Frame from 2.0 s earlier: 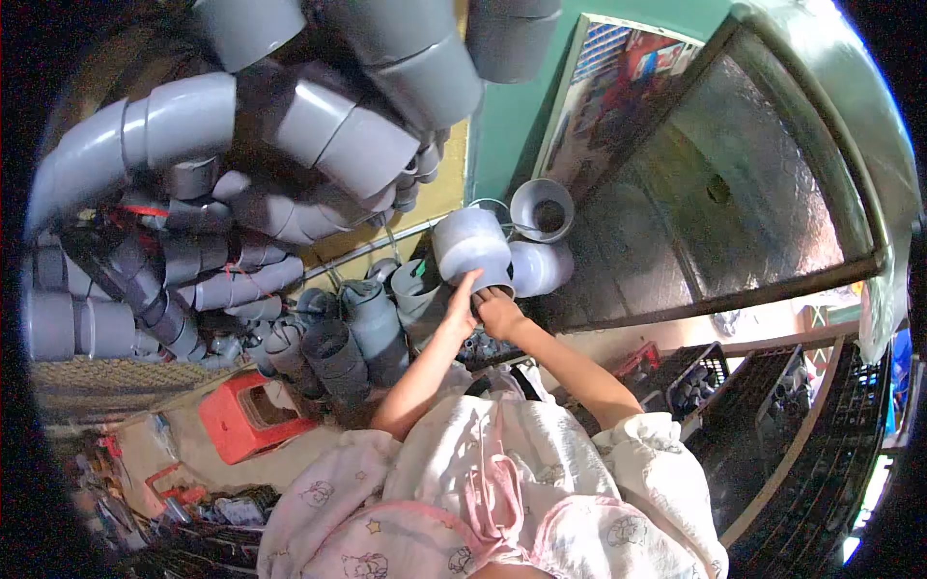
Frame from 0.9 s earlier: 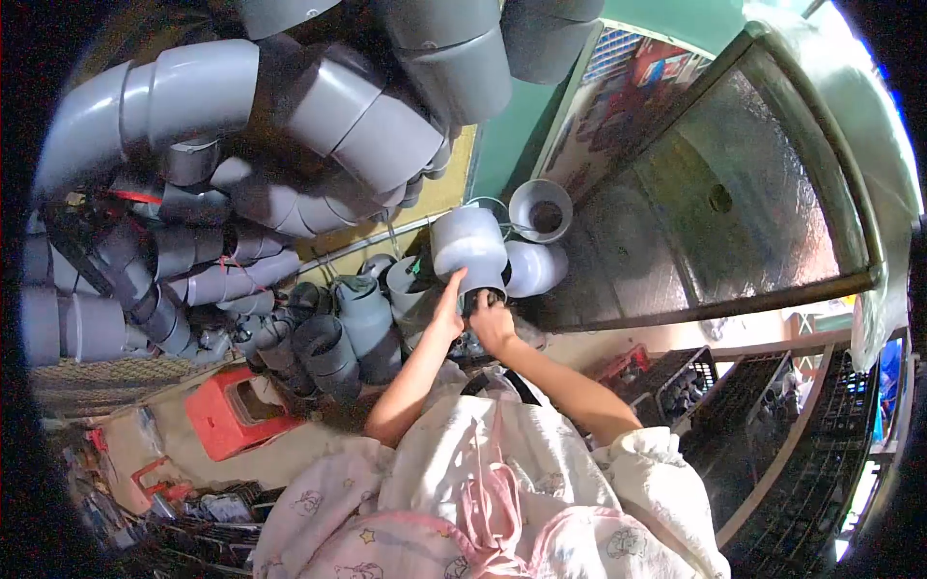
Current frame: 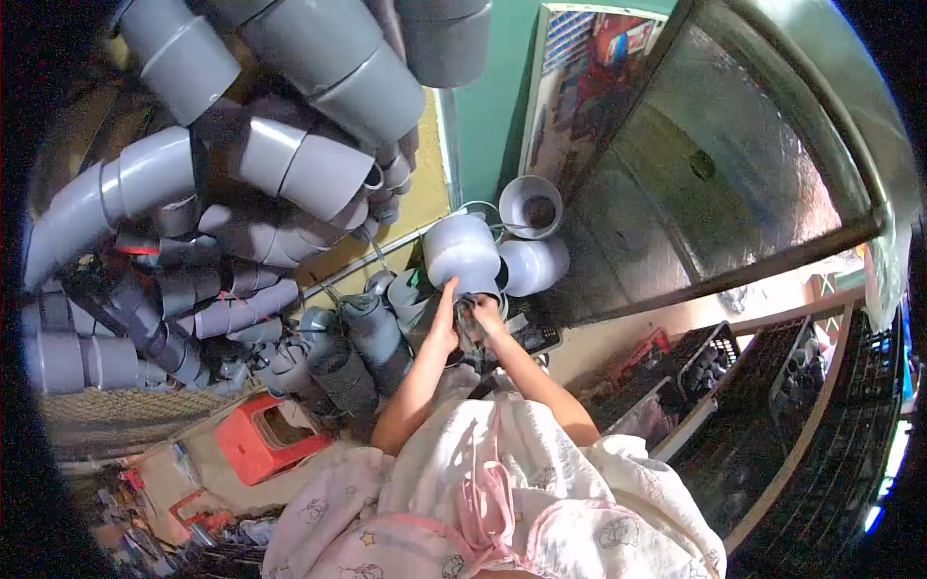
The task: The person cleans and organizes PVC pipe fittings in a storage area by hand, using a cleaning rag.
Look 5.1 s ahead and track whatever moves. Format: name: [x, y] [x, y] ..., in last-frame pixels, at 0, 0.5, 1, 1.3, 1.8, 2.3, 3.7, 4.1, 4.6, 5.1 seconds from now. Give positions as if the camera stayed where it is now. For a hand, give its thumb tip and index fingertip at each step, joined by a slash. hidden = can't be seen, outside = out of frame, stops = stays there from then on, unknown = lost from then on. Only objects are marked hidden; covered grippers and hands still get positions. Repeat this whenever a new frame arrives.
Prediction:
gray and red cleaning rag: [468, 321] [480, 284] [499, 279] [497, 272] [551, 281] [479, 302] [494, 335] [459, 307] [395, 359] [388, 350]
pale lavender PVC reducer: [462, 256] [459, 242] [461, 242] [462, 243] [462, 248] [454, 252] [481, 282] stops
light gray PVC reducer: [410, 300] [410, 300] [410, 300] [410, 300] [410, 300] [410, 300] [428, 314] [414, 313] [409, 304] [404, 303]
left hand: [453, 277]/[472, 287] [453, 254]/[478, 264] [455, 247]/[481, 262] [450, 250]/[479, 262] [451, 251]/[482, 266] [449, 267]/[477, 276] [408, 346]/[422, 345] [404, 343]/[422, 343] [414, 353]/[419, 341] [411, 360]/[424, 348]
right hand: [465, 297]/[459, 298] [494, 263]/[478, 261] [494, 262]/[486, 261] [497, 256]/[485, 254] [535, 275]/[530, 257] [480, 317]/[481, 307] [507, 326]/[500, 312] [474, 315]/[466, 303] [419, 365]/[396, 358] [412, 363]/[387, 358]

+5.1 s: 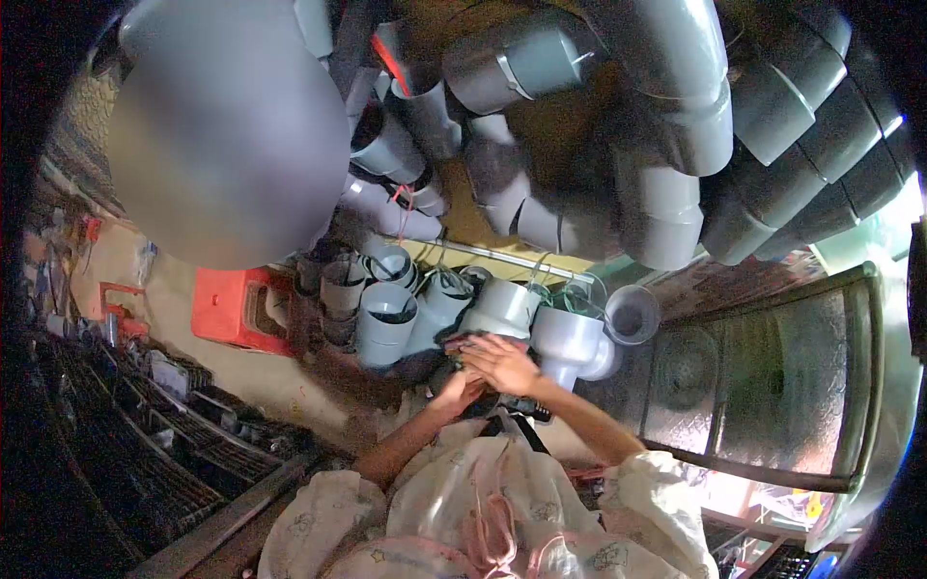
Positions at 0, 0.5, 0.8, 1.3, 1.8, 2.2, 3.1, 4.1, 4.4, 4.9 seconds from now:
gray and red cleaning rag: [471, 349] [478, 315] [481, 319] [484, 324] [491, 319] [484, 319] [496, 327] [516, 294] [533, 330] [513, 369]
light gray PVC reducer: [501, 317] [499, 303] [504, 306] [505, 310] [500, 317] [498, 319] [496, 330] [487, 346] [491, 329] [503, 315]
left hand: [471, 367]/[487, 364] [473, 343]/[482, 352] [472, 346]/[480, 355] [468, 350]/[475, 354] [469, 357]/[479, 367] [469, 358]/[476, 367] [474, 362]/[480, 374] [489, 383]/[497, 389] [477, 367]/[487, 375] [456, 327]/[466, 336]
right hand: [483, 374]/[466, 355] [476, 319]/[469, 305] [476, 330]/[468, 311] [478, 354]/[466, 333] [484, 347]/[471, 330] [466, 349]/[462, 339] [490, 354]/[480, 341] [479, 299]/[481, 294] [539, 331]/[532, 320] [527, 344]/[506, 343]

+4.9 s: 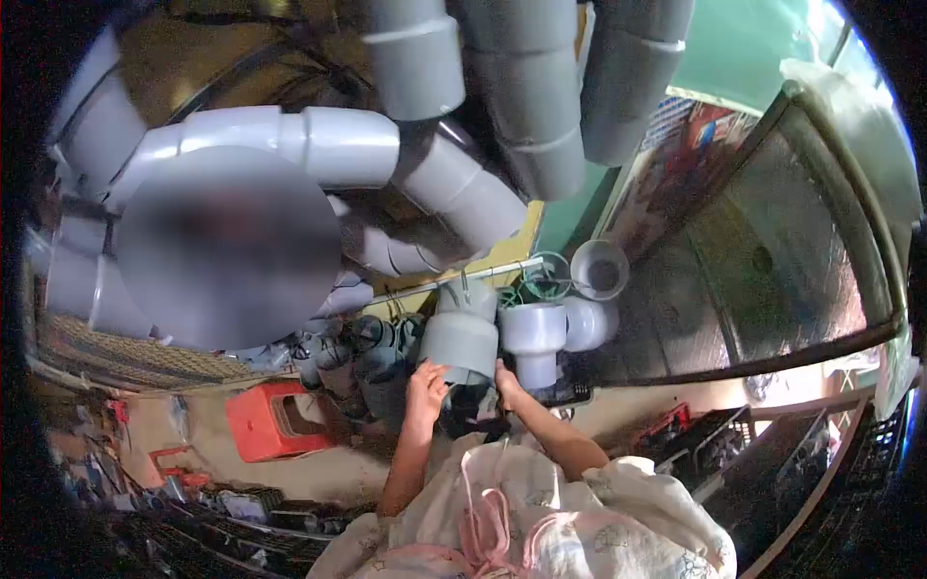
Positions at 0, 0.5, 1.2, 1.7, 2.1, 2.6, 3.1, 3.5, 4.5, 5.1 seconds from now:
gray and red cleaning rag: [501, 373] [496, 357] [490, 319] [465, 379] [484, 360] [447, 366] [455, 378] [364, 372] [382, 398] [395, 368]
left hand: [425, 362]/[440, 366] [420, 365]/[429, 370] [418, 369]/[423, 378] [438, 387]/[446, 393] [385, 402]/[393, 400] [318, 450]/[323, 454] [313, 423]/[317, 416] [364, 395]/[365, 383] [359, 355]/[378, 362] [366, 379]/[368, 389]
right hand: [501, 347]/[487, 354] [506, 339]/[505, 335] [492, 336]/[489, 324] [492, 381]/[481, 374] [515, 351]/[510, 354] [470, 356]/[468, 356] [474, 371]/[477, 366] [382, 380]/[387, 375] [343, 399]/[364, 384] [394, 375]/[399, 369]

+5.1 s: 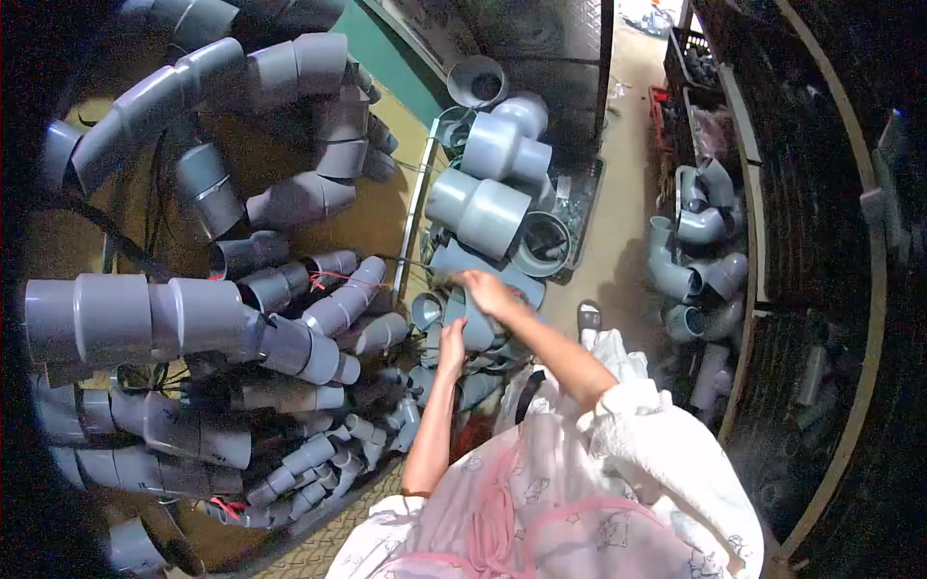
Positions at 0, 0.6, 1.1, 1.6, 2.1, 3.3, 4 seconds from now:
gray and red cleaning rag: [461, 281] [484, 288] [509, 296] [516, 313] [499, 303] [514, 333] [519, 309]
right hand: [465, 282]/[465, 281] [483, 309]/[478, 294] [506, 322]/[498, 315] [489, 336]/[486, 319] [477, 318]/[475, 300] [481, 354]/[483, 331] [490, 303]/[492, 293]

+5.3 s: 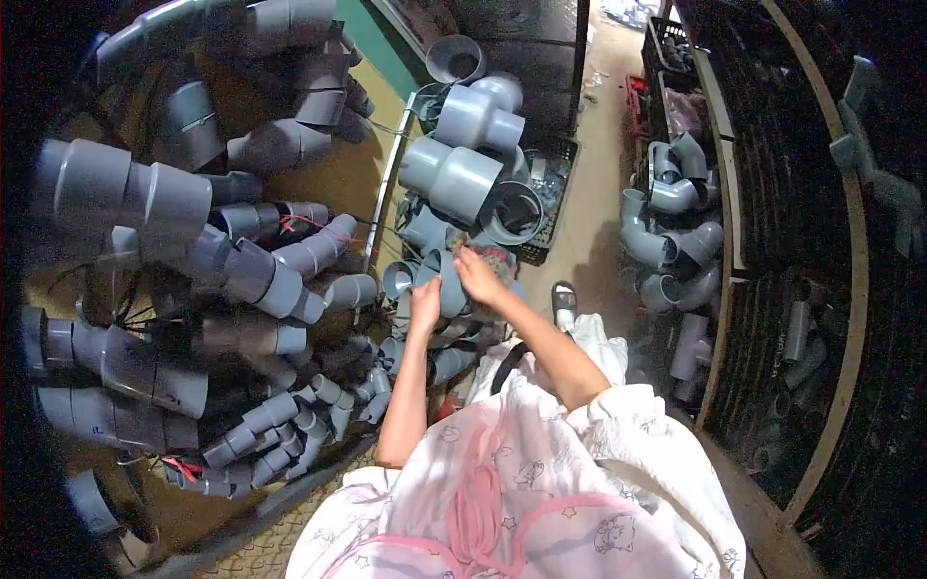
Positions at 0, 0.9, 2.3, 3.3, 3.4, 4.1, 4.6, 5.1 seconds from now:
gray and red cleaning rag: [490, 265] [543, 276] [568, 272] [515, 319] [517, 318] [427, 305] [443, 305] [419, 325]
blue-gray PVC reducer: [450, 284] [460, 275] [464, 280] [447, 284] [446, 284] [427, 280] [423, 280] [430, 271]
left hand: [436, 276]/[440, 292] [522, 326]/[524, 298] [472, 294]/[490, 305] [449, 317]/[501, 308] [448, 318]/[501, 305] [442, 330]/[469, 305] [446, 329]/[467, 309] [461, 328]/[475, 313]
right hand: [455, 262]/[457, 250] [560, 257]/[549, 263] [583, 262]/[572, 268] [510, 287]/[506, 296] [513, 287]/[511, 297] [456, 341]/[432, 335] [476, 343]/[449, 340] [427, 302]/[404, 286]

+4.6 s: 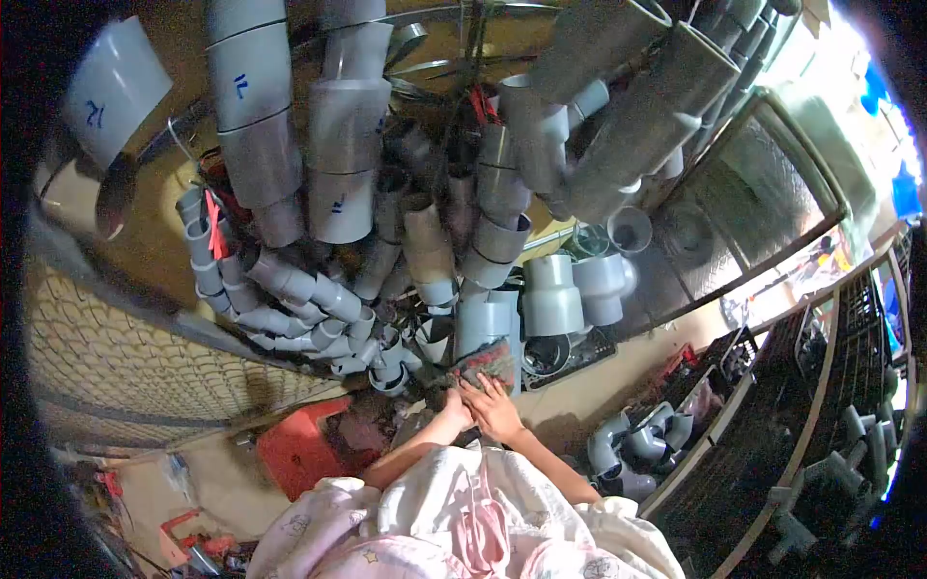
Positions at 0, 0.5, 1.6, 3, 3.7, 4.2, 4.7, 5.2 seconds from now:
gray and red cleaning rag: [484, 366] [471, 365] [481, 329] [501, 371] [493, 347] [478, 365] [476, 371] [509, 367]
right hand: [474, 409]/[462, 390] [493, 359]/[495, 335] [479, 364]/[474, 339] [503, 388]/[502, 363] [532, 342]/[529, 333] [486, 388]/[485, 371] [491, 398]/[483, 373] [518, 360]/[501, 366]

